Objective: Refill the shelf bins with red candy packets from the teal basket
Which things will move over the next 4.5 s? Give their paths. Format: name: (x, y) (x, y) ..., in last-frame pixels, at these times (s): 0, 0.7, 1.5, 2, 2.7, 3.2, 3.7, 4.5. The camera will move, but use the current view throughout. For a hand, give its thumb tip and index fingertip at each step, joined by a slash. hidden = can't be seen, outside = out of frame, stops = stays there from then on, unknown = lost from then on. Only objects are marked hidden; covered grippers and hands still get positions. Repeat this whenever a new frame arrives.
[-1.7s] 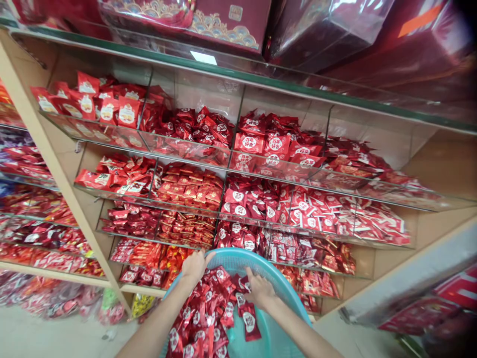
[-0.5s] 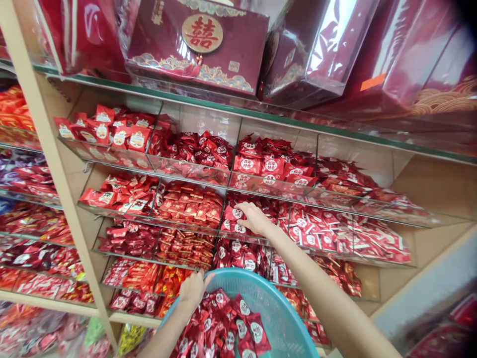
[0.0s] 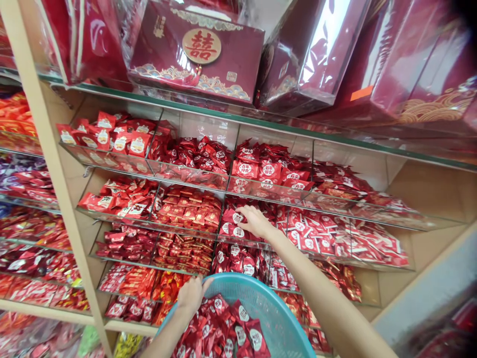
teal plastic basket: (235, 336) (235, 335) (237, 343) (237, 345) (237, 346) outside outside outside
bunch of red candy packets: hidden hidden hidden (251, 225) (255, 229) (263, 261) (252, 324) hidden
right hand: (239, 224)/(236, 212) (255, 228)/(257, 228) (248, 226)/(253, 222) (246, 231)/(252, 219) (248, 231)/(255, 217) (258, 272)/(258, 250) (253, 342)/(248, 305) unknown

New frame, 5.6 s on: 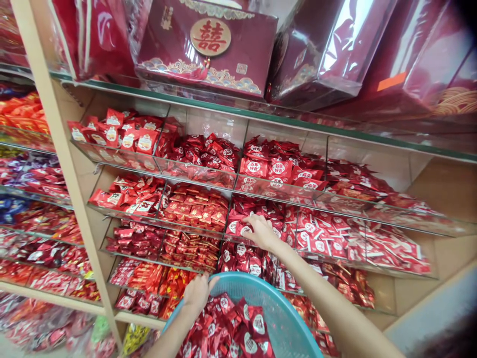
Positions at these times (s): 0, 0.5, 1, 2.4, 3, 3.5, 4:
teal plastic basket: (241, 336) (241, 337) (241, 337) (242, 340) (243, 349) outside outside
bunch of red candy packets: (240, 227) (246, 225) (237, 224) (239, 220) (242, 216) (256, 285) (249, 307)
right hand: (244, 232)/(242, 222) (245, 219)/(251, 219) (235, 219)/(240, 222) (236, 227)/(241, 222) (237, 219)/(239, 214) (251, 288)/(245, 282) (247, 309)/(245, 300)

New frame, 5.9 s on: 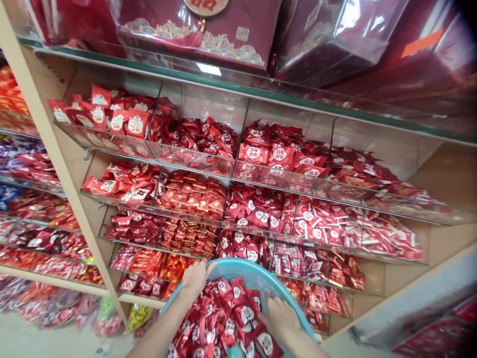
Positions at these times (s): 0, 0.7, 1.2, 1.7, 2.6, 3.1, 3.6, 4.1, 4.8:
teal plastic basket: (239, 326) (236, 313) (236, 313) (236, 311) (235, 310) (236, 312) (236, 312) (240, 329) (240, 330)
bunch of red candy packets: (259, 330) (247, 314) (247, 314) (247, 314) (247, 314) (247, 314) (247, 314) hidden hidden
bunch of red candy packets: hidden (255, 219) (258, 218) (262, 219) (254, 207) (251, 208) (258, 205) (262, 288) (264, 327)
right hand: (263, 311)/(263, 298) (266, 224)/(248, 215) (260, 218)/(254, 214) (270, 227)/(257, 216) (248, 205)/(258, 202) (246, 210)/(253, 200) (253, 209)/(258, 207) (262, 297)/(263, 285) (273, 343)/(259, 317)

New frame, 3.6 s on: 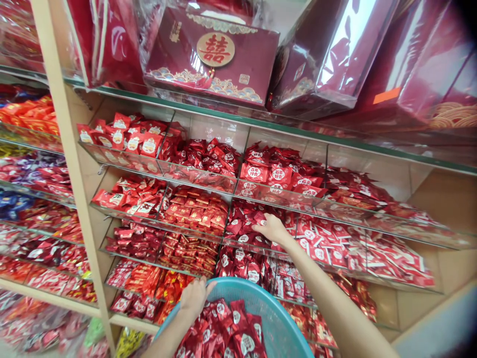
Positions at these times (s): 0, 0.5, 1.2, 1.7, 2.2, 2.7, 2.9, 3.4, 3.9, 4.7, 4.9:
teal plastic basket: (236, 340) outside outside outside (238, 354) (236, 341) (232, 334) (232, 334) (234, 337) stops
bunch of red candy packets: (260, 222) (264, 313) outside (258, 326) (253, 321) hidden hidden hidden hidden hidden hidden
right hand: (254, 225)/(260, 224) (263, 323)/(265, 309) outside/(260, 348) (258, 337)/(255, 310) (254, 322)/(253, 302) (247, 212)/(248, 204) (235, 199)/(236, 194) (235, 208)/(233, 205) (248, 228)/(241, 218) (251, 238)/(262, 221) (256, 234)/(263, 219)

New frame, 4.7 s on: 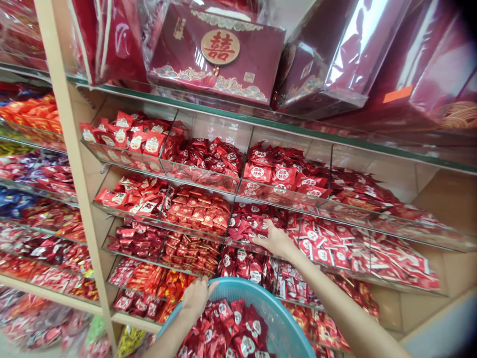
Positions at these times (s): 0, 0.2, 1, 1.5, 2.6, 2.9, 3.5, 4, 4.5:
teal plastic basket: (236, 340) (236, 340) (236, 340) (236, 340) (236, 342) (235, 341) (236, 343) (237, 346) (239, 357)
bunch of red candy packets: (261, 228) (262, 227) (241, 220) (243, 221) (250, 221) (253, 220) (251, 224) (249, 226) (258, 254)
right hand: (254, 238)/(265, 221) (258, 234)/(265, 219) (238, 223)/(242, 208) (241, 225)/(243, 208) (249, 226)/(250, 214) (248, 227)/(254, 212) (246, 233)/(253, 217) (247, 234)/(252, 217) (256, 265)/(254, 238)

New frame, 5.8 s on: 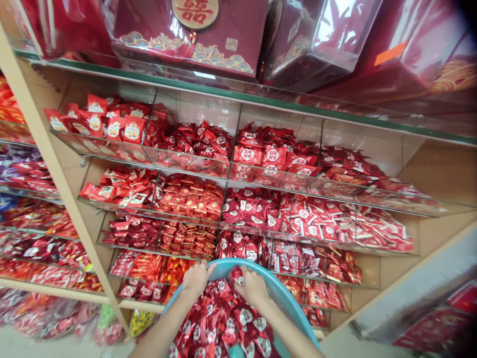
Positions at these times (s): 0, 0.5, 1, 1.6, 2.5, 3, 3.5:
teal plastic basket: (238, 326) (238, 327) (239, 329) (238, 323) (236, 312) stops
bunch of red candy packets: (238, 278) (244, 286) (243, 301) (237, 301) hidden hidden hidden
right hand: (238, 282)/(241, 269) (249, 291)/(244, 271) (247, 306)/(240, 279) (232, 314)/(234, 273) (252, 223)/(253, 209) (243, 209)/(251, 197) (243, 208)/(250, 196)

